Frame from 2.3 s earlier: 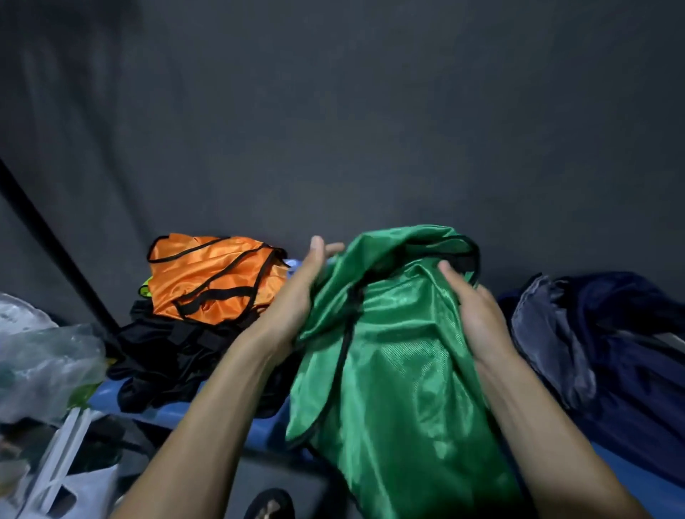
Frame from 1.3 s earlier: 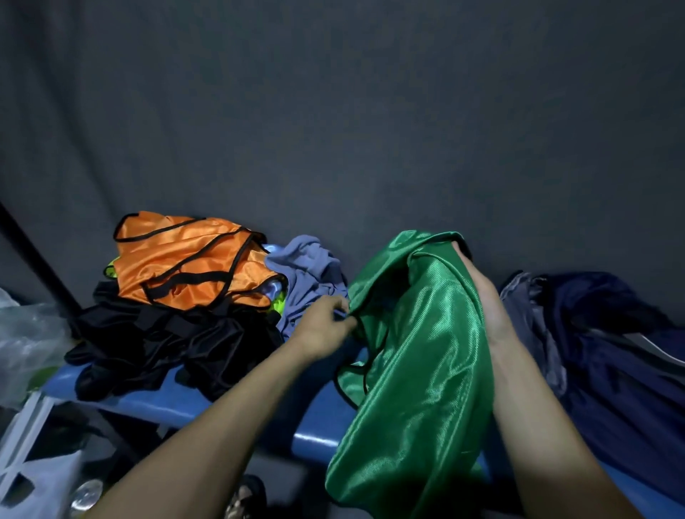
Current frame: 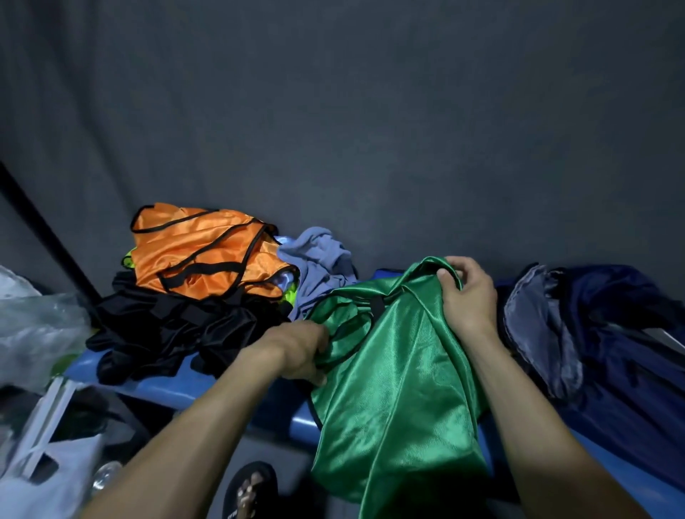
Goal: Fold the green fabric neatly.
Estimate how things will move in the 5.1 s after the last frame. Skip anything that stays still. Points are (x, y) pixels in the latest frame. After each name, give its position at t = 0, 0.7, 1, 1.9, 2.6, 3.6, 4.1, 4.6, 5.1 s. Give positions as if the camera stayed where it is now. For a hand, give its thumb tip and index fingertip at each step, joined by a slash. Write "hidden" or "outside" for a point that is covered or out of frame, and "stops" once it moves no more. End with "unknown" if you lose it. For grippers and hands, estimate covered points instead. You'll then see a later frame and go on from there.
green satin bib with black trim: (398, 385) (394, 413) (397, 409) (366, 399) (396, 358) (396, 400) (390, 418) (393, 406) (389, 415)
left hand: (326, 379)/(321, 349) (313, 295)/(330, 310) (325, 278)/(326, 269) (372, 265)/(373, 253) (346, 261)/(340, 243) (322, 273)/(330, 260) (301, 309)/(328, 295) (308, 275)/(308, 287) (298, 293)/(312, 284)
right hand: (441, 273)/(442, 262) (351, 373)/(347, 331) (348, 352)/(352, 357) (368, 281)/(392, 284) (487, 221)/(529, 217) (481, 302)/(476, 275) (354, 385)/(358, 372) (404, 332)/(394, 300) (366, 369)/(358, 349)

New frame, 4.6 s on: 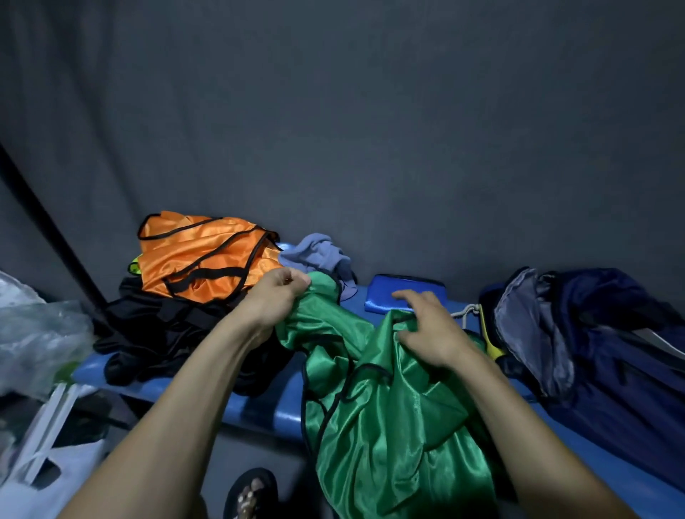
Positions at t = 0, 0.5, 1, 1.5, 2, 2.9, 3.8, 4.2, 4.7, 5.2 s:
green satin bib with black trim: (391, 405) (386, 411) (381, 381) (386, 378) (391, 392) (310, 214) (316, 330) (239, 312) (310, 323) (316, 308)
left hand: (309, 278)/(309, 290) (299, 295)/(312, 287) (346, 246)/(335, 247) (345, 250)/(359, 251) (372, 284)/(377, 274) outside outside outside outside (88, 8)/outside
right hand: (401, 333)/(391, 303) (365, 368)/(356, 349) (368, 265)/(384, 262) (367, 262)/(385, 262) (375, 264)/(391, 293) outside (429, 42)/(566, 67) (456, 226)/(578, 234) (575, 167)/(641, 170) (595, 121)/(639, 109)

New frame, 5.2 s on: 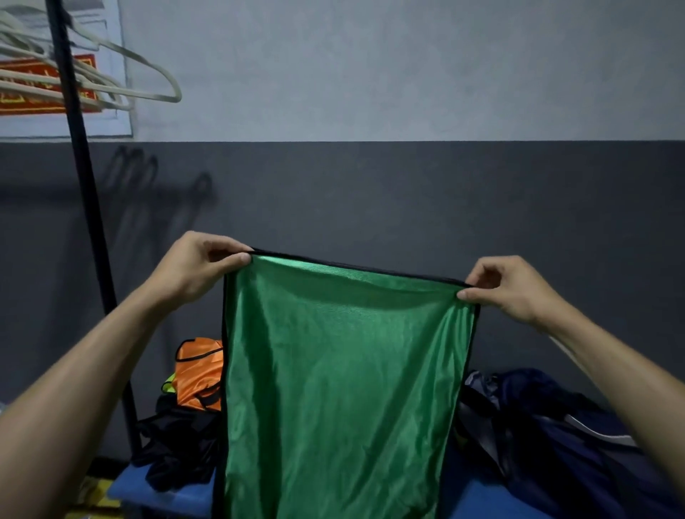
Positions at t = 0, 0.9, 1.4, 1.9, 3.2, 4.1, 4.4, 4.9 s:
green satin bib with black trim: (342, 391) (353, 392) (376, 410) (350, 444) (395, 433) (349, 448) (374, 449) (374, 452)
left hand: (249, 261)/(256, 260) (244, 272)/(239, 285) (289, 305)/(286, 318) (364, 314)/(362, 321) (384, 352)/(371, 339) (331, 370)/(325, 356) (360, 384)/(342, 385) (358, 336)/(345, 346)
right hand: (457, 297)/(471, 293) (482, 280)/(484, 272) (454, 291)/(466, 284) (367, 317)/(379, 309) (399, 318)/(389, 301) (391, 328)/(394, 313) (391, 326)/(391, 310) (391, 340)/(387, 324)

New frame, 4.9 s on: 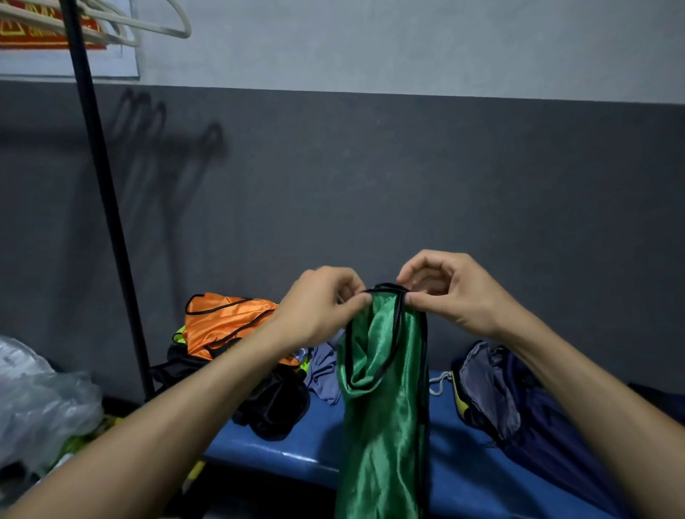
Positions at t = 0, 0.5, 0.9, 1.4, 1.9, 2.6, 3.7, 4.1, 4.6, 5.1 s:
green satin bib with black trim: (382, 407) (374, 415) (379, 422) (368, 430) (373, 428) (365, 409) (375, 406) (378, 420) (383, 428) (376, 423)
left hand: (371, 295)/(358, 304) (387, 318)/(371, 325) (380, 308)/(373, 310) (359, 320)/(375, 328) (381, 327)/(366, 338) (331, 293)/(340, 283) (344, 278)/(332, 303) (333, 344)/(324, 352) (358, 387)/(351, 355) (346, 332)/(337, 332)
right hand: (405, 300)/(403, 285) (401, 299)/(399, 287) (398, 297)/(399, 287) (399, 297)/(400, 288) (394, 292)/(393, 286) (402, 288)/(406, 280) (420, 289)/(424, 285) (424, 316)/(414, 315) (410, 309)/(396, 308) (419, 313)/(405, 314)

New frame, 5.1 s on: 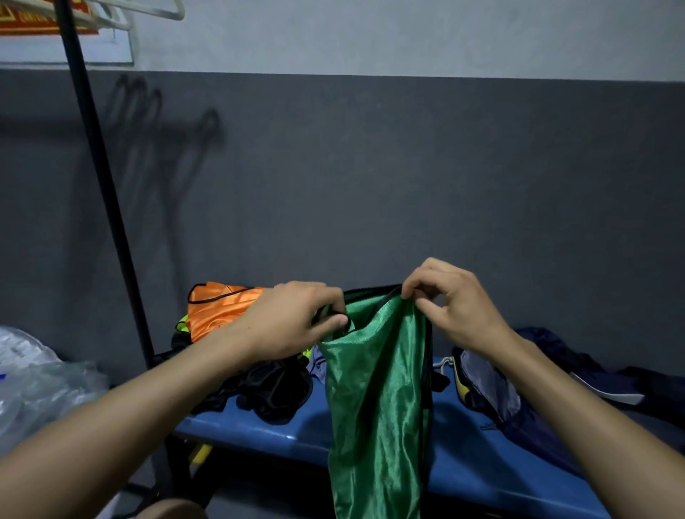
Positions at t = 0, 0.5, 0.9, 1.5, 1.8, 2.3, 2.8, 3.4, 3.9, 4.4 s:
green satin bib with black trim: (378, 405) (381, 404) (387, 404) (371, 398) (374, 398) (367, 398) (375, 399) (383, 396) (347, 375) (412, 364)
left hand: (347, 316)/(338, 316) (332, 325)/(309, 333) (352, 339)/(310, 348) (345, 308)/(342, 307) (312, 319)/(320, 312) (324, 302)/(319, 302) (323, 305)/(341, 310) (340, 304)/(330, 319) (331, 255)/(327, 238) (360, 236)/(340, 226)
right hand: (420, 297)/(406, 298) (431, 303)/(414, 303) (424, 303)/(401, 306) (411, 291)/(386, 290) (408, 291)/(384, 292) (405, 291)/(382, 291) (410, 285)/(386, 286) (414, 281)/(391, 280) (427, 279)/(425, 268) (451, 225)/(448, 213)

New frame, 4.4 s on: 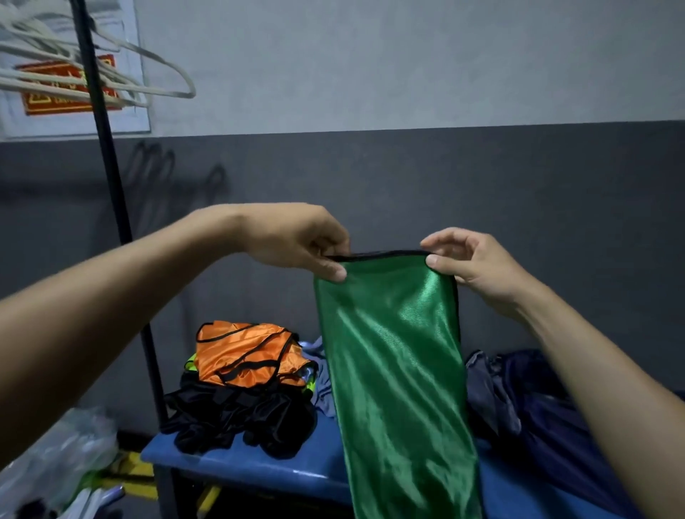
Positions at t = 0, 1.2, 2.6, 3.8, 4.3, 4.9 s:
green satin bib with black trim: (398, 385) (426, 422) (362, 423) (384, 415) (367, 413) (361, 416)
left hand: (345, 275)/(328, 267) (470, 293)/(461, 303) (369, 419)/(368, 411) (439, 481)/(441, 471) (458, 399)/(463, 400) (446, 391)/(456, 391)
right hand: (426, 260)/(423, 250) (504, 295)/(499, 295) (385, 374)/(380, 370) (518, 404)/(528, 408) (455, 404)/(453, 382) (467, 393)/(464, 369)

